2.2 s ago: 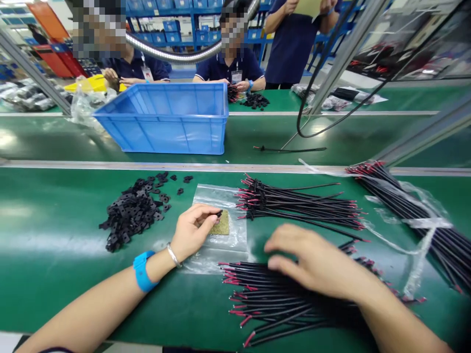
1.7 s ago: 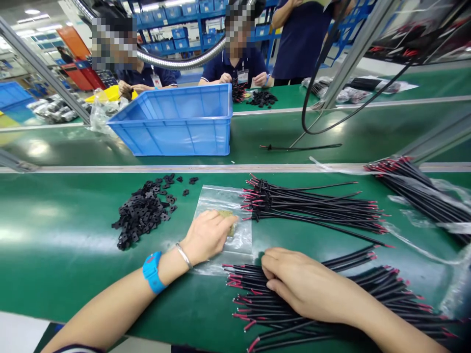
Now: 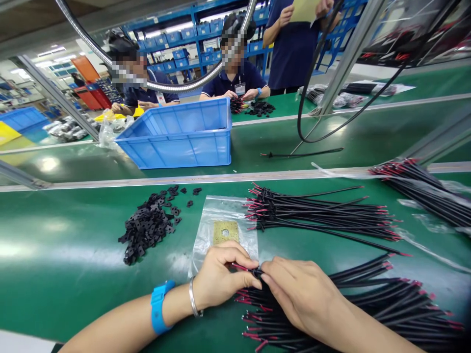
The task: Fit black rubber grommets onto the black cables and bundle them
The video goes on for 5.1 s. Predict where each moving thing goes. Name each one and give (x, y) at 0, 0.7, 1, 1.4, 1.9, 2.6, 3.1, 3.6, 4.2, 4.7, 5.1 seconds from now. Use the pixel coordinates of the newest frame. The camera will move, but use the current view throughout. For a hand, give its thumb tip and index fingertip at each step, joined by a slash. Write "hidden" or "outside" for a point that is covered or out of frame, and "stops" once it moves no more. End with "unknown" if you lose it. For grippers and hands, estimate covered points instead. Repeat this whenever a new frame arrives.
black cable with red wire ends: (313, 287) (318, 281) (316, 282) (319, 280) (320, 218) hidden hidden hidden hidden hidden hidden
black rubber grommet: (197, 191) (197, 191) (197, 191) (197, 191) (197, 191) (195, 190) (230, 237) (232, 241) (235, 247) (236, 247) (246, 263)
left hand: (268, 289)/(258, 270) (254, 277)/(248, 246) (251, 271)/(248, 251) (251, 273)/(246, 246) (227, 228)/(229, 210) (195, 193)/(200, 190) (229, 236)/(231, 231) (234, 246)/(245, 233) (232, 245)/(224, 232) (231, 253)/(226, 237) (249, 276)/(238, 248)
right hand: (270, 275)/(268, 285) (272, 270)/(265, 273) (269, 270)/(265, 277) (270, 267)/(265, 274) (289, 216)/(279, 211) (284, 209)/(282, 198) (281, 302)/(282, 307) (280, 290)/(281, 297) (273, 261)/(266, 263) (276, 262)/(268, 264) (273, 271)/(267, 273)

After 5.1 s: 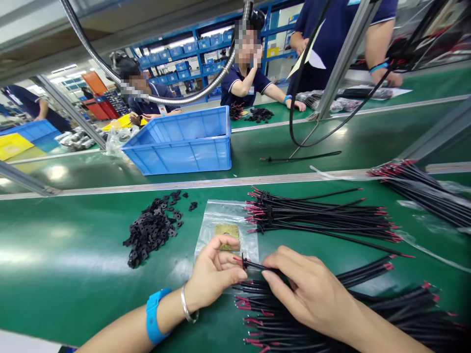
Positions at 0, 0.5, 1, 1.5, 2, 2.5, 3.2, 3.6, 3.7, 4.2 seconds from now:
black rubber grommet: (244, 262) (247, 268) (254, 278) (253, 270) (240, 256) hidden hidden hidden hidden hidden
black cable with red wire ends: (313, 284) (310, 288) (309, 294) (308, 286) (304, 275) (323, 217) hidden hidden hidden hidden
black rubber grommet: hidden hidden hidden hidden hidden hidden hidden hidden (194, 205) (205, 217)
left hand: (248, 276)/(238, 249) (252, 283)/(250, 266) (265, 295)/(260, 275) (248, 276)/(245, 254) (239, 261)/(233, 245) (264, 330)/(281, 316) (194, 213)/(198, 203) (193, 211)/(196, 206) (193, 210)/(196, 204) (206, 219)/(205, 212)
right hand: (271, 270)/(265, 273) (271, 276)/(264, 280) (268, 283)/(268, 297) (266, 273)/(262, 278) (274, 269)/(260, 264) (307, 206)/(296, 200) (286, 273)/(278, 268) (291, 306)/(286, 309) (293, 309)/(289, 314) (287, 268)/(292, 277)

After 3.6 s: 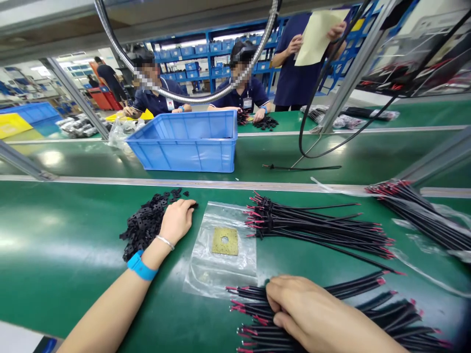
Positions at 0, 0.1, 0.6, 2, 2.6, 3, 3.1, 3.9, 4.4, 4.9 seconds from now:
black rubber grommet: hidden (195, 204) (206, 216) (231, 245) (243, 266) (252, 287) (253, 282) (253, 276) hidden hidden
black cable with red wire ends: hidden hidden (316, 289) (301, 279) (304, 296) (302, 306) (303, 303) (309, 295) (322, 233) hidden
left hand: (193, 210)/(197, 206) (194, 209)/(197, 203) (207, 219)/(207, 211) (230, 238)/(222, 246) (252, 286)/(241, 263) (262, 303)/(255, 282) (263, 301)/(256, 280) (246, 278)/(247, 262) (215, 221)/(226, 210) (225, 215)/(226, 211)
right hand: (286, 313)/(282, 316) (288, 316)/(285, 321) (288, 274)/(292, 283) (271, 266)/(261, 265) (270, 284)/(262, 285) (266, 290)/(263, 303) (266, 287)/(262, 299) (267, 280)/(259, 282) (289, 217)/(277, 211) (282, 257)/(277, 257)

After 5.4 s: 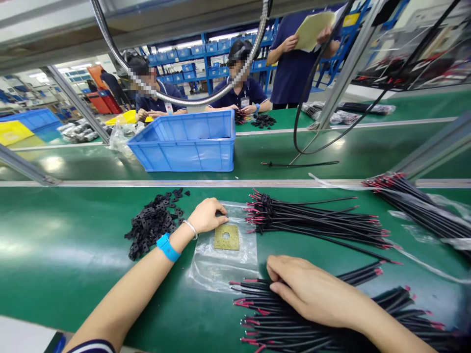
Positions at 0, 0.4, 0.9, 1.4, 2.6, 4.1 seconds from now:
black rubber grommet: (219, 214) (225, 223) (232, 234) hidden (244, 257) (257, 227)
black cable with red wire ends: hidden (321, 271) (315, 269) (312, 270) (303, 284) (315, 234)
left hand: (226, 218)/(226, 216) (226, 225)/(228, 220) (228, 239)/(228, 238) (234, 243)/(232, 248) (248, 270)/(237, 252) (195, 197)/(194, 187)
right hand: (278, 283)/(282, 287) (278, 260)/(286, 266) (274, 259)/(277, 263) (271, 259)/(268, 261) (269, 272)/(261, 270) (300, 235)/(282, 228)

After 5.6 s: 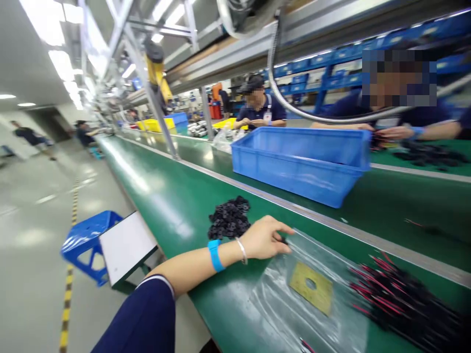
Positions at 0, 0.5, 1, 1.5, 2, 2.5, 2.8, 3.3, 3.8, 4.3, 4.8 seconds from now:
black rubber grommet: hidden hidden hidden (329, 297) (354, 318) (365, 350) outside outside hidden hidden hidden
black rubber grommet: hidden hidden hidden hidden hidden hidden hidden hidden (266, 229) (301, 244) (315, 264)
bundle of black cables with grommets: (431, 314) (431, 314) (431, 314) (431, 314) (431, 314) (431, 314) (431, 314) (431, 314) (431, 314) (431, 314) outside

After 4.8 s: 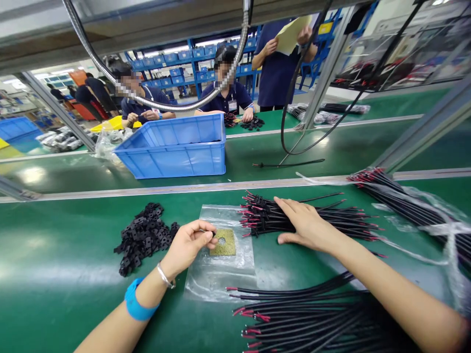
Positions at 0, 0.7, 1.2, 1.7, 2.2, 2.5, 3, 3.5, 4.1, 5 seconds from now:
black rubber grommet: (213, 233) (225, 243) (225, 241) (231, 243) (228, 245) (231, 249) (241, 266) (253, 267) (253, 265) (269, 244)
black cable with red wire ends: hidden hidden hidden (303, 253) (300, 270) (299, 268) (304, 287) (305, 278) (307, 272) (318, 244)
bundle of black cables with grommets: (305, 219) (300, 207) stops
left hand: (215, 233)/(214, 231) (227, 250)/(226, 243) (230, 248)/(230, 241) (225, 245)/(230, 243) (227, 240)/(222, 247) (233, 245)/(224, 250) (251, 282)/(242, 264) (255, 280)/(248, 248) (248, 272)/(246, 252) (178, 226)/(181, 223)
right hand: (277, 235)/(277, 198) (291, 311)/(273, 260) (272, 293)/(274, 299) (275, 243)/(266, 238) (268, 262)/(260, 257) (265, 262)/(259, 257) (266, 275)/(257, 276) (265, 271)/(256, 269) (266, 266)/(258, 262) (272, 272)/(274, 273)

